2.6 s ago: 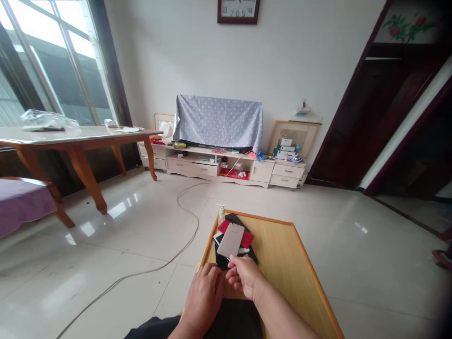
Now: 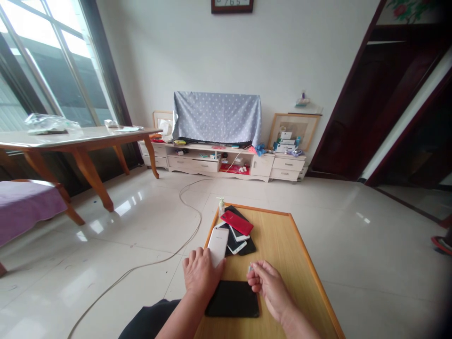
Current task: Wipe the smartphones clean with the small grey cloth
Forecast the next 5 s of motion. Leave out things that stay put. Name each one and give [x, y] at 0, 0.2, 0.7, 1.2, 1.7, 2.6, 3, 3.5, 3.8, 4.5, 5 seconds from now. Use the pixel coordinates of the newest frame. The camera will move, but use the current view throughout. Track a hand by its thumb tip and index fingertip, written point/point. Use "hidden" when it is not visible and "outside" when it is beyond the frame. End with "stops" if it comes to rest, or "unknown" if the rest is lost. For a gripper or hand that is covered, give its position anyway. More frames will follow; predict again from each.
pale pink smartphone: [217, 248] [217, 251] [217, 250] [224, 241] [218, 253] [216, 262] [215, 265] [215, 274] stops
blue-purple smartphone with black screen: [232, 299] [232, 299] [232, 299] [232, 299] [232, 299] [234, 314] [247, 323] [250, 327] [251, 328] [259, 317] [254, 325]
small grey cloth: [251, 269] [251, 270] [250, 270] [251, 269] [251, 270] [267, 282] stops
left hand: [222, 259]/[211, 259] [224, 264]/[213, 262] [224, 265]/[214, 262] [230, 260]/[222, 247] [223, 270]/[218, 263] [224, 284]/[217, 272] [221, 293]/[214, 284] [227, 308]/[217, 284] [223, 322]/[203, 285] outside/[244, 330] outside/[261, 327]
right hand: [255, 263]/[253, 269] [255, 264]/[253, 270] [256, 266]/[253, 270] [257, 265]/[253, 270] [258, 267]/[254, 271] [241, 338]/[238, 301] outside/[256, 315] outside/[262, 323] outside/[263, 327] outside/[273, 324] outside/[273, 335]

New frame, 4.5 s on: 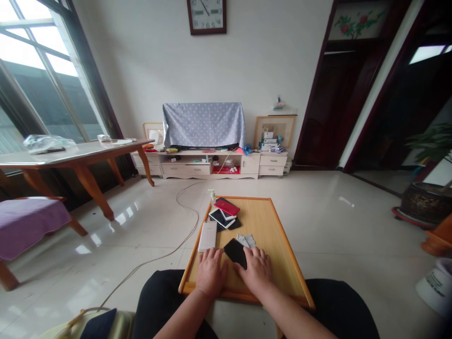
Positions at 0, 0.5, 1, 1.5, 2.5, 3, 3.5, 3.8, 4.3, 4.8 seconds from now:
small grey cloth: [246, 241] [246, 241] [252, 244] [250, 249] [239, 243] [240, 240] [237, 244] [237, 252] [239, 250] [242, 248]
left hand: [225, 261]/[225, 251] [242, 271]/[236, 252] [242, 274]/[238, 255] [249, 270]/[242, 248] [243, 268]/[234, 245] [245, 269]/[234, 246] [243, 269]/[234, 247] [239, 267]/[233, 247] [241, 269]/[235, 251] [241, 277]/[234, 253]
right hand: [238, 263]/[244, 250] [247, 260]/[243, 253] [255, 253]/[249, 246] [260, 242]/[255, 237] [241, 253]/[239, 243] [240, 247]/[240, 236] [238, 250]/[237, 241] [239, 263]/[236, 251] [242, 262]/[239, 251] [242, 261]/[241, 252]

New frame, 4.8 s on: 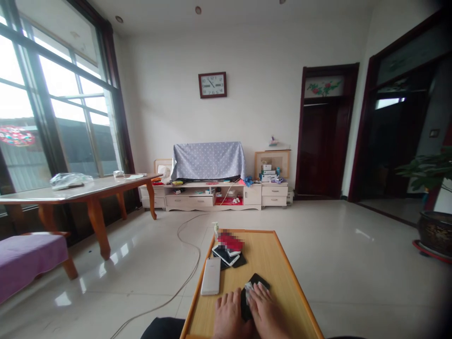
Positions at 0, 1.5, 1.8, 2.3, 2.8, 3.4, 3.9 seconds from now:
small grey cloth: [249, 289] [241, 292] [240, 290] [242, 289] [247, 284] [252, 274] [247, 276]
right hand: [249, 300]/[247, 290] [244, 299]/[239, 290] [245, 298]/[239, 285] [247, 294]/[242, 283] [250, 289]/[246, 278] [250, 283]/[250, 273] [248, 284]/[246, 274]

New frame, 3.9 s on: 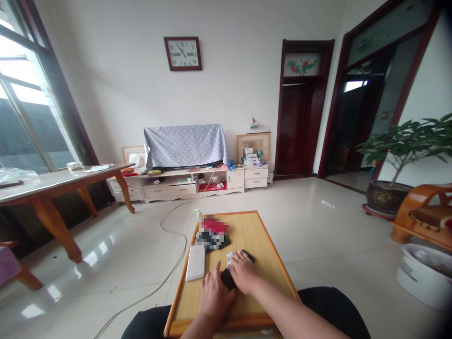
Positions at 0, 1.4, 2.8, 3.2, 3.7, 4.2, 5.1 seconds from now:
small grey cloth: [230, 258] [223, 268] [225, 270] [225, 268] [225, 271] [232, 275] [230, 266]
right hand: [230, 266]/[229, 256] [227, 273]/[224, 263] [230, 274]/[225, 264] [228, 275]/[224, 265] [227, 279]/[222, 268] [234, 286]/[228, 275] [233, 270]/[228, 263]

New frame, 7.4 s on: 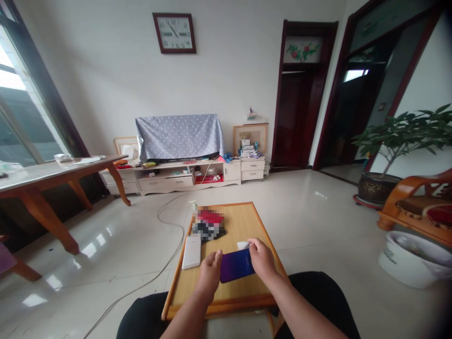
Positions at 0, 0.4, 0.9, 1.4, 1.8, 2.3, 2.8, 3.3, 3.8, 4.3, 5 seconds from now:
small grey cloth: [243, 246] [253, 265] [257, 265] [260, 257] [255, 261] [246, 263] [240, 266] [248, 263] [243, 261] [242, 253] [225, 267]
left hand: [222, 250]/[221, 264] [219, 251]/[221, 260] [239, 278]/[230, 256] [237, 277]/[230, 260] [239, 277]/[232, 262] [244, 265]/[240, 258] [233, 257]/[230, 267] [235, 265]/[234, 261] [231, 283]/[224, 263] [230, 284]/[223, 264] [224, 284]/[219, 262]
right hand: [252, 244]/[248, 242] [251, 248]/[247, 252] [254, 249]/[252, 253] [264, 251]/[261, 251] [258, 254]/[254, 254] [247, 258]/[245, 262] [247, 260]/[248, 265] [250, 255]/[248, 257] [245, 257]/[241, 258] [240, 264]/[237, 256] [228, 275]/[221, 267]

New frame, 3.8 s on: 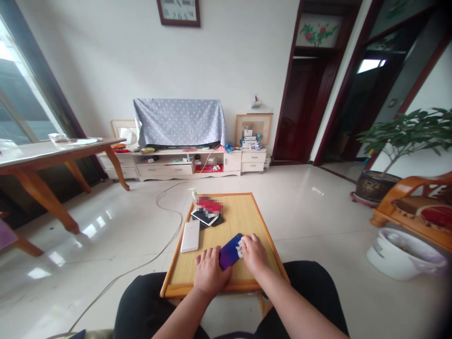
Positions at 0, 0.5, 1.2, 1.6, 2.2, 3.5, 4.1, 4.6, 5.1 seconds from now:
small grey cloth: [241, 249] [240, 241] [223, 253] [220, 248] [229, 243] [230, 246] [226, 241] [246, 252] [240, 260]
left hand: [228, 268]/[221, 249] [227, 269]/[220, 251] [221, 269]/[216, 249] [223, 268]/[216, 248] [224, 269]/[215, 247] [226, 268]/[219, 251] [225, 269]/[221, 255] [222, 265]/[223, 254] [237, 272]/[229, 249]
right hand: [242, 245]/[239, 245] [237, 251]/[234, 243] [225, 260]/[219, 253] [224, 253]/[218, 246] [226, 251]/[223, 244] [231, 255]/[228, 247] [227, 252]/[221, 244] [242, 255]/[243, 248] [243, 260]/[239, 257]

